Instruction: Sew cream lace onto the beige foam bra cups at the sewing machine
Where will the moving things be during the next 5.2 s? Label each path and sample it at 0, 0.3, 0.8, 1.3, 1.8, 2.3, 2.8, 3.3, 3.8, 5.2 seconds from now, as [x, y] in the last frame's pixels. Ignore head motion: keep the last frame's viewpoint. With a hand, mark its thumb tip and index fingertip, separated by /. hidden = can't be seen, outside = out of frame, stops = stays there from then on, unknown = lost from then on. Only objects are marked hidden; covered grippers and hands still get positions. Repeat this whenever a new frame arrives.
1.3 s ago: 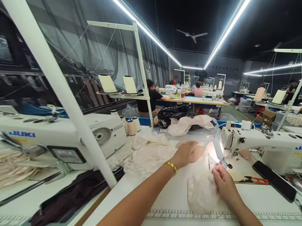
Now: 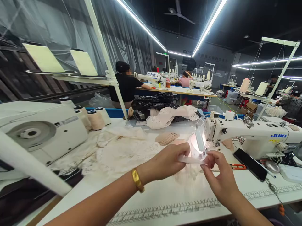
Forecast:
cream lace piece: [189, 172] [180, 152] [176, 157] [177, 156] [177, 155] [182, 146] [183, 145] [185, 171] [190, 184] [187, 182]
beige foam bra cup: [191, 160] [191, 165] [199, 164] [200, 164] [199, 162] [192, 142] [192, 139] [190, 170] [194, 189] [195, 188]
left hand: [183, 162]/[182, 164] [187, 172]/[187, 177] [193, 166]/[193, 173] [198, 166]/[195, 172] [199, 163]/[195, 169] [201, 156]/[198, 161] [200, 152]/[198, 157] [197, 191]/[199, 193] [185, 172]/[191, 171] [186, 172]/[193, 169]
right hand: [204, 167]/[204, 156] [200, 167]/[198, 172] [210, 166]/[201, 169] [210, 166]/[203, 170] [209, 166]/[202, 167] [209, 164]/[204, 166] [209, 162]/[204, 164] [197, 170]/[199, 161] [201, 187]/[201, 176] [201, 188]/[208, 169]

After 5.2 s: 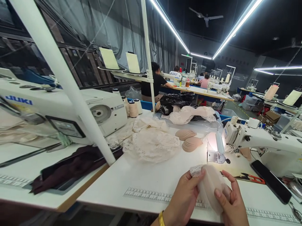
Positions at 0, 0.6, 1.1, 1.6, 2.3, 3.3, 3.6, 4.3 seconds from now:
cream lace piece: [204, 179] [208, 177] [217, 190] [220, 188] [220, 187] [218, 180] [218, 173] [218, 169]
beige foam bra cup: [212, 186] [215, 183] [216, 171] [220, 171] [218, 169] [216, 162] [209, 141] [209, 139]
left hand: [206, 169]/[210, 167] [212, 166]/[215, 168] [206, 178]/[210, 187] [207, 176]/[213, 183] [205, 174]/[212, 180] unknown
right hand: [217, 188]/[223, 172] [217, 190]/[224, 171] [222, 164]/[219, 171] [225, 166]/[218, 166] [227, 166]/[218, 166] [228, 166]/[223, 171] [231, 165]/[223, 163] [230, 162]/[225, 162]

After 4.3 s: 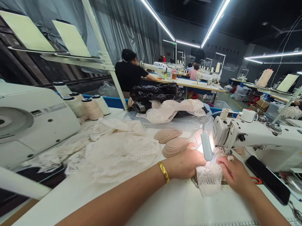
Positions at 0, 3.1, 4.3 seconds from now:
cream lace piece: [209, 176] [204, 164] [198, 140]
right hand: [224, 165]/[218, 165] [221, 162]/[219, 161] [216, 168]/[211, 169]

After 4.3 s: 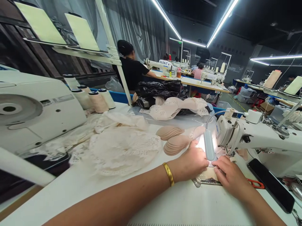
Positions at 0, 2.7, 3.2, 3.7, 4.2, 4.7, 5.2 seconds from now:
cream lace piece: hidden [136, 157] [130, 158] [196, 201] outside [163, 196] [175, 197]
orange thread snips: [255, 184] [255, 184] [255, 184] [255, 184] [240, 183] [211, 186] [251, 183]
left hand: [205, 162]/[201, 167] [145, 133]/[153, 130] [132, 134]/[138, 139] outside [186, 214]/[192, 195] [155, 177]/[164, 168] [170, 178]/[178, 180]

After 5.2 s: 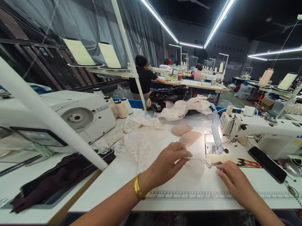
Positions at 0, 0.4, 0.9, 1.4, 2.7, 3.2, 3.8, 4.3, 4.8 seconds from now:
cream lace piece: [193, 171] [193, 186] [196, 185] [193, 173] hidden [190, 149] [189, 153] [190, 152] [193, 141]
beige foam bra cup: [191, 138] [191, 138] [191, 138] [192, 139] [207, 151] [208, 156] [213, 159] [214, 159] [211, 151]
left hand: [189, 158]/[194, 161] [186, 174]/[193, 168] [201, 167]/[194, 174] [191, 140]/[187, 144] [196, 153]/[196, 152] [206, 161]/[203, 164] [210, 158]/[207, 164] [211, 157]/[208, 163] [214, 151]/[212, 153]
right hand: [220, 172]/[216, 172] [203, 169]/[203, 171] [203, 170]/[203, 163] [205, 158]/[205, 167] unknown

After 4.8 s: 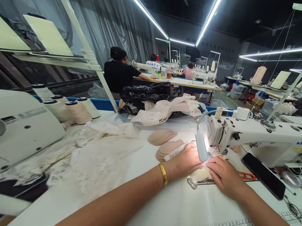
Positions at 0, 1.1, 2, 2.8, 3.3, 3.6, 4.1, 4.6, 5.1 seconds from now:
cream lace piece: [176, 153] [175, 150] [187, 203] [187, 201] [179, 193] [184, 196] [186, 183] [202, 205] [209, 202]
beige foam bra cup: [199, 163] [193, 148] [193, 220] [196, 218] [194, 216] [198, 212] [204, 196] [205, 178] [208, 177]
left hand: [202, 163]/[200, 166] [192, 159]/[199, 164] [188, 213]/[200, 186] [187, 201]/[198, 185] [185, 192]/[195, 185] [188, 190]/[200, 184] [198, 220]/[209, 198] [185, 188]/[191, 196] [190, 188]/[197, 195]
right hand: [213, 170]/[205, 170] [210, 169]/[206, 165] [215, 197]/[213, 172] [212, 209]/[213, 175] [207, 208]/[212, 172] [206, 205]/[215, 171] [210, 205]/[214, 172] [216, 171]/[205, 176] [215, 168]/[204, 170]

